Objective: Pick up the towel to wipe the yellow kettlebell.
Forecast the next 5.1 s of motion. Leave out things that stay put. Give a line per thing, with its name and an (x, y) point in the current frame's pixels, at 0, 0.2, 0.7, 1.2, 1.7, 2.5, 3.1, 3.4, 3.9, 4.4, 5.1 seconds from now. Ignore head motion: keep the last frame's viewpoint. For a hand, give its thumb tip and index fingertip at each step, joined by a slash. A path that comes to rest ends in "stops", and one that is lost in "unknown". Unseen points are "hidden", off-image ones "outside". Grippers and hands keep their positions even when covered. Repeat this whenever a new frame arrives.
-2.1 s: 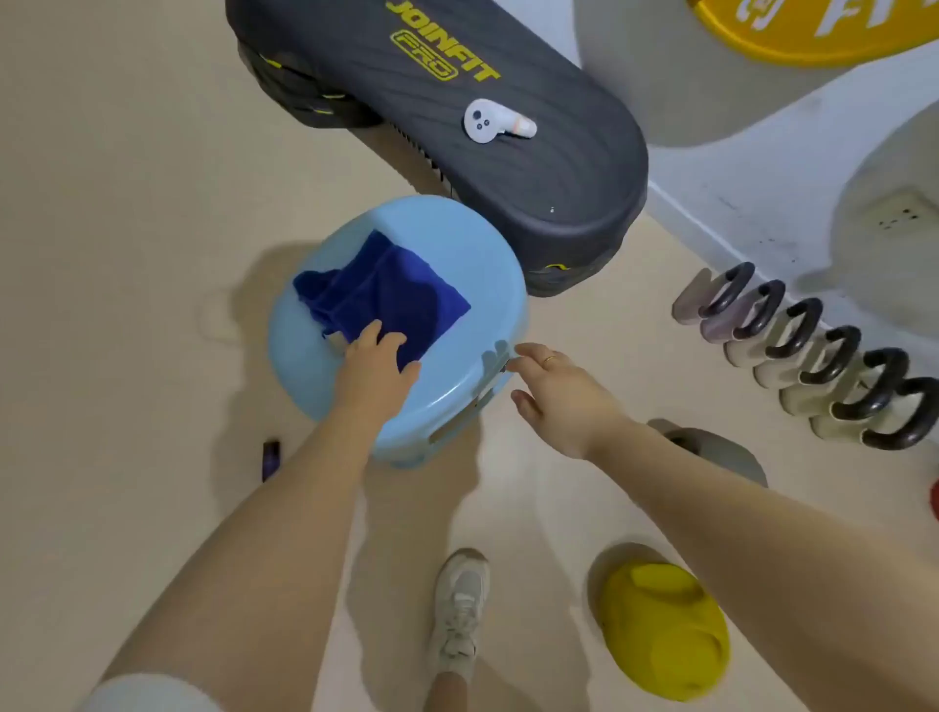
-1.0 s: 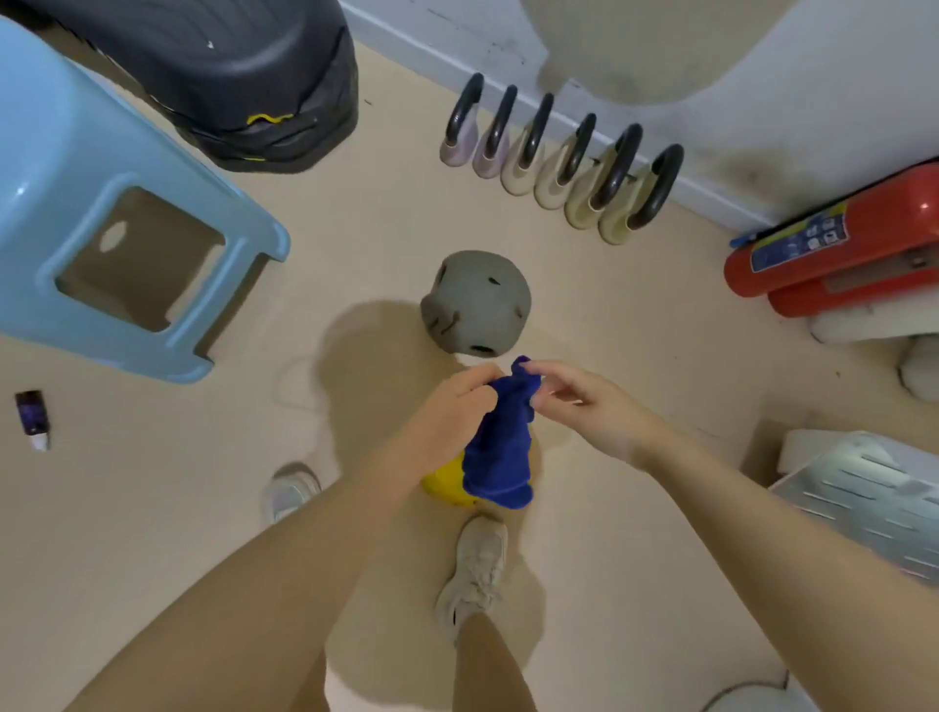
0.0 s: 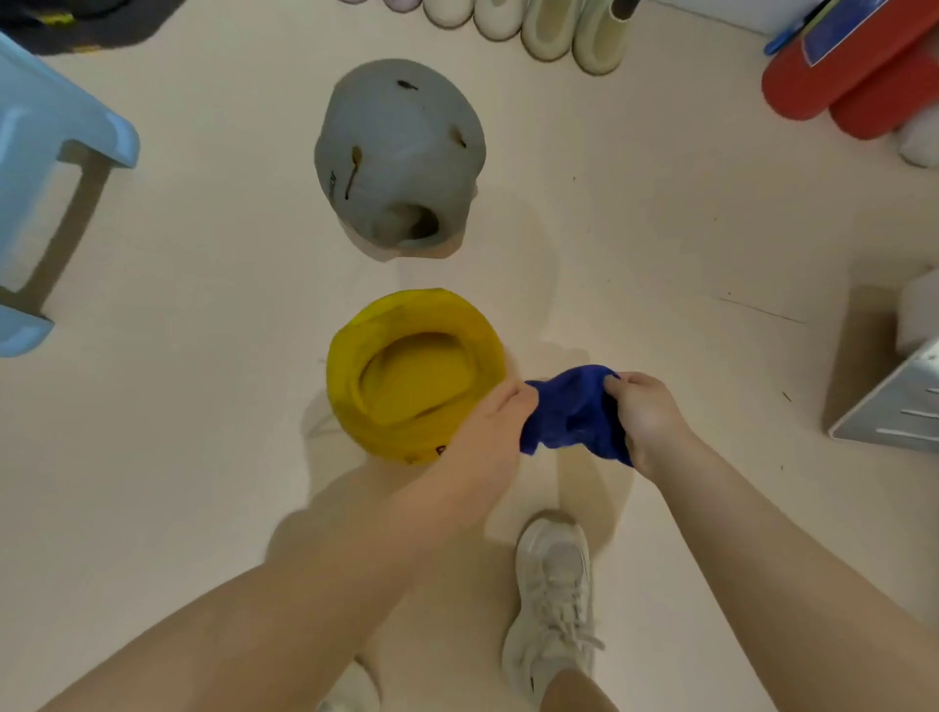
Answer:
blue towel: (577, 413) (590, 393) (561, 354) (527, 355) (468, 286) (443, 323) (422, 340) (436, 301) (419, 332) (395, 352) (444, 297)
yellow kettlebell ball with handles: (415, 374) (415, 374) (417, 383) (421, 374) (391, 329) (392, 332) (384, 329) (392, 319) (383, 327) (364, 336) (370, 330)
left hand: (527, 392)/(532, 419) (600, 387)/(603, 408) (497, 383)/(487, 350) (463, 401)/(465, 330) (388, 289)/(387, 250) (391, 288)/(397, 253) (373, 281)/(376, 247) (380, 260)/(376, 234) (358, 283)/(356, 252) (323, 284)/(326, 275) (307, 284)/(322, 280)
right hand: (607, 391)/(596, 393) (587, 373)/(587, 382) (569, 300)/(583, 295) (537, 321)/(556, 312) (469, 252)/(454, 237) (432, 290)/(420, 276) (394, 324)/(389, 322) (428, 266)/(415, 253) (401, 302)/(397, 286) (380, 322)/(369, 309) (451, 256)/(452, 256)

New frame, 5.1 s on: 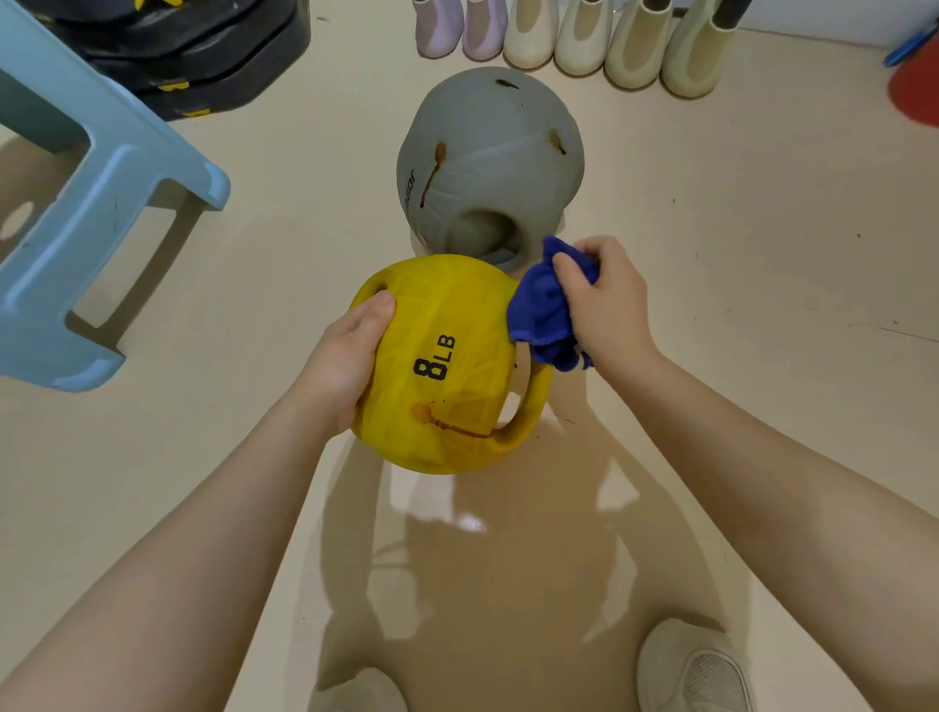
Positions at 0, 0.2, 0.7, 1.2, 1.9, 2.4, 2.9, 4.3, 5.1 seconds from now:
blue towel: (549, 308) (554, 348) (492, 380) (469, 399) (483, 341) (472, 360) (459, 349) (495, 365) (503, 399)
yellow kettlebell ball with handles: (448, 363) (431, 372) (429, 365) (427, 369) (432, 349) (432, 359) (435, 363) (445, 342) (450, 344)
left hand: (387, 292)/(402, 295) (349, 318)/(376, 318) (343, 309)/(372, 310) (343, 318)/(371, 319) (348, 292)/(370, 299) (375, 296)/(384, 296) (380, 304)/(381, 286) (391, 273)/(407, 287) (383, 282)/(400, 287)
right hand: (559, 256)/(560, 257) (566, 292)/(560, 303) (498, 349)/(476, 332) (468, 355)/(452, 344) (493, 293)/(473, 286) (463, 325)/(464, 310) (437, 300)/(437, 291) (427, 398)/(425, 413) (492, 410)/(456, 406)

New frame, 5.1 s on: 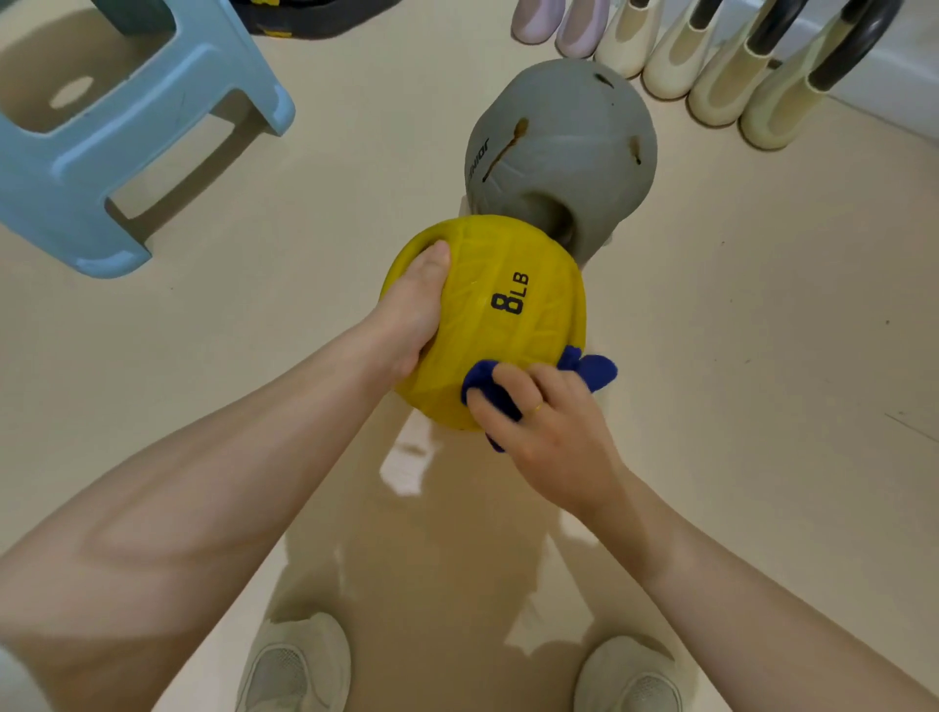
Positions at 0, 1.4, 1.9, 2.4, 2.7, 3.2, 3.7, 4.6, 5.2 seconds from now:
blue towel: (528, 385) (528, 345) (543, 361) (575, 357) (572, 362) (660, 356) (654, 413) (635, 349) (626, 377)
yellow kettlebell ball with handles: (484, 321) (472, 335) (480, 338) (471, 365) (491, 376) (552, 390) (602, 369) (585, 329) (584, 321)
left hand: (439, 243)/(449, 253) (416, 255)/(425, 249) (431, 259)/(442, 250) (423, 324)/(440, 286) (488, 339)/(507, 303) (519, 320)/(548, 283) (578, 282)/(576, 246) (584, 323)/(539, 312) (575, 305)/(533, 298)
right hand: (514, 393)/(481, 380) (549, 287)/(543, 264) (557, 309)/(542, 287) (573, 294)/(553, 277) (561, 302)/(542, 287) (674, 317)/(666, 301) (625, 398)/(616, 384) (649, 333)/(641, 310) (631, 366)/(625, 343)

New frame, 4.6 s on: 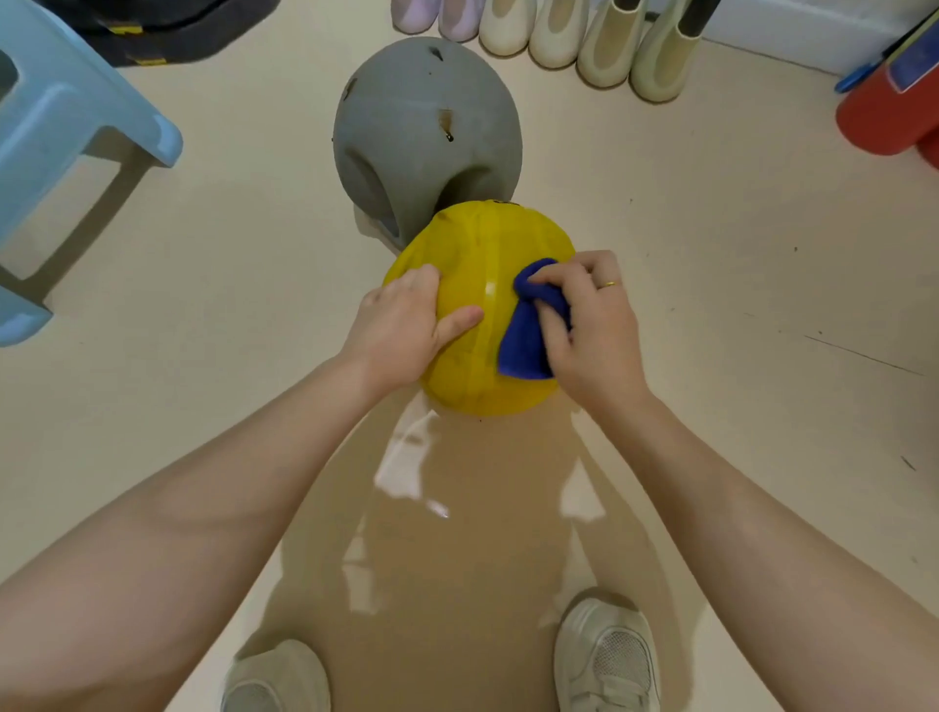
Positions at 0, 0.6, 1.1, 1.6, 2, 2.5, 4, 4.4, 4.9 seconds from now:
blue towel: (531, 320) (530, 349) (548, 371) (539, 351) (576, 332) (501, 341) (499, 286) (536, 286) (555, 339)
yellow kettlebell ball with handles: (484, 308) (482, 301) (487, 302) (474, 300) (484, 300) (483, 300) (471, 308) (472, 320) (460, 336)
left hand: (480, 303)/(438, 300) (465, 287)/(433, 287) (466, 285)/(436, 292) (440, 292)/(421, 292) (469, 297)/(439, 306) (450, 312)/(441, 336) (467, 375)/(429, 358) (447, 388)/(411, 361) (417, 409)/(393, 387)
right hand: (540, 301)/(530, 280) (532, 337)/(524, 315) (563, 350)/(546, 333) (547, 303)/(539, 281) (595, 283)/(583, 264) (476, 312)/(467, 298) (485, 233)/(490, 217) (522, 215)/(524, 208) (552, 273)/(543, 262)

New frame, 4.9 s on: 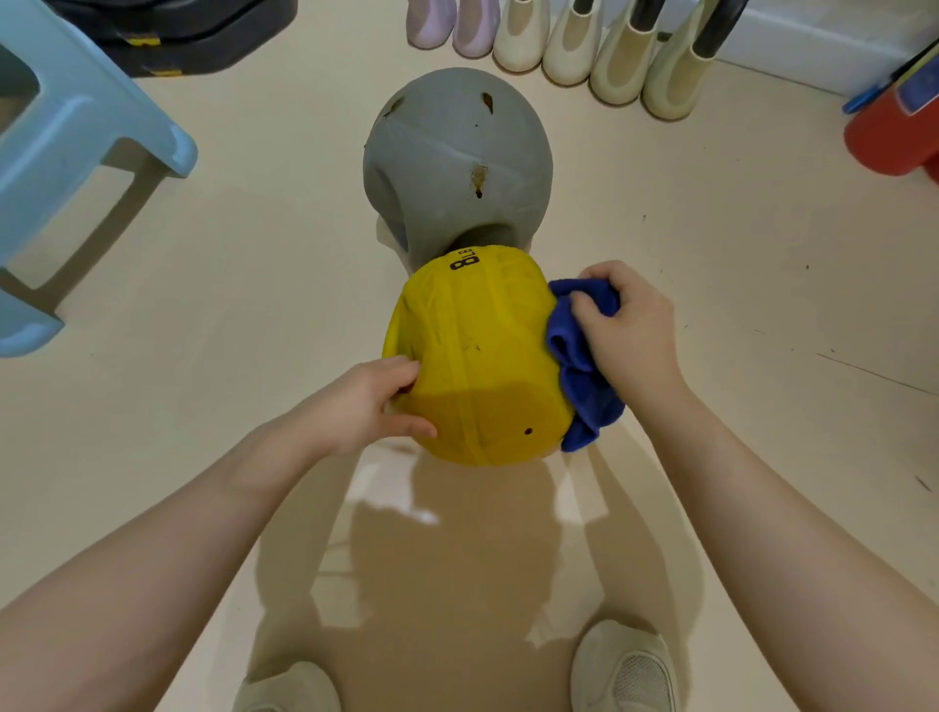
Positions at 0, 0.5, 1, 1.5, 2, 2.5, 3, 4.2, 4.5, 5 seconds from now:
blue towel: (581, 360) (536, 373) (576, 376) (592, 486) (597, 412) (516, 399) (489, 375) (558, 373) (592, 407) (634, 389)
yellow kettlebell ball with handles: (484, 355) (467, 349) (464, 352) (469, 461) (480, 442) (489, 436) (492, 430) (524, 384) (544, 386) (567, 385)
left hand: (442, 430)/(415, 406) (409, 426)/(403, 397) (412, 398)/(415, 390) (417, 413)/(405, 446) (433, 335)/(438, 353) (439, 338)/(424, 351) (429, 333)/(421, 342) (488, 312)/(478, 294) (516, 312)/(486, 274) (564, 303)/(523, 266)
right hand: (578, 294)/(570, 283) (532, 335)/(525, 320) (515, 332)/(517, 310) (533, 420)/(578, 442) (571, 330)/(579, 354) (483, 357)/(498, 346) (461, 363)/(456, 327) (542, 370)/(530, 361) (582, 399)/(568, 388) (632, 380)/(612, 366)

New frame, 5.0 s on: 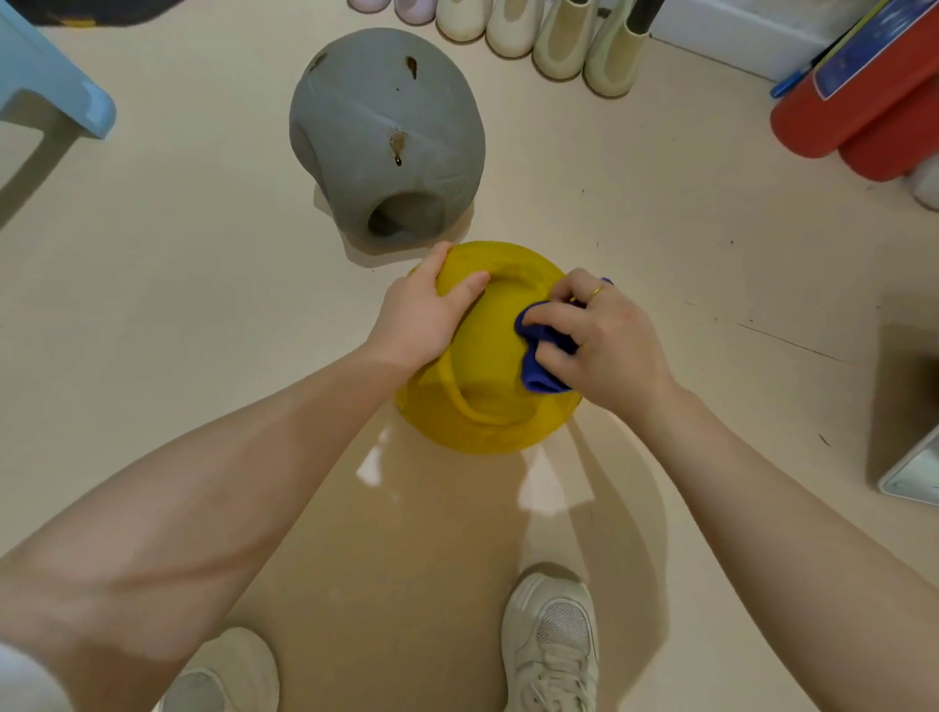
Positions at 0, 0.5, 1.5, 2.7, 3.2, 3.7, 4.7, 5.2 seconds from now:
blue towel: (546, 346) (520, 346) (460, 373) (461, 305) (413, 332) (417, 368) (432, 329) (447, 295)
yellow kettlebell ball with handles: (490, 346) (471, 341) (432, 325) (422, 316) (414, 351) (415, 359) (379, 349) (376, 334)
left hand: (482, 265)/(448, 230) (436, 259)/(409, 231) (350, 254)/(348, 254) (338, 270)/(349, 275) (339, 290)/(354, 275) (348, 291)/(358, 269) (355, 343)/(341, 248) (374, 363)/(341, 234)
right hand: (542, 336)/(528, 326) (517, 335)/(506, 318) (435, 365)/(433, 371) (470, 288)/(458, 270) (402, 319)/(393, 320) (401, 357)/(386, 358) (420, 291)/(396, 279) (441, 259)/(421, 242)

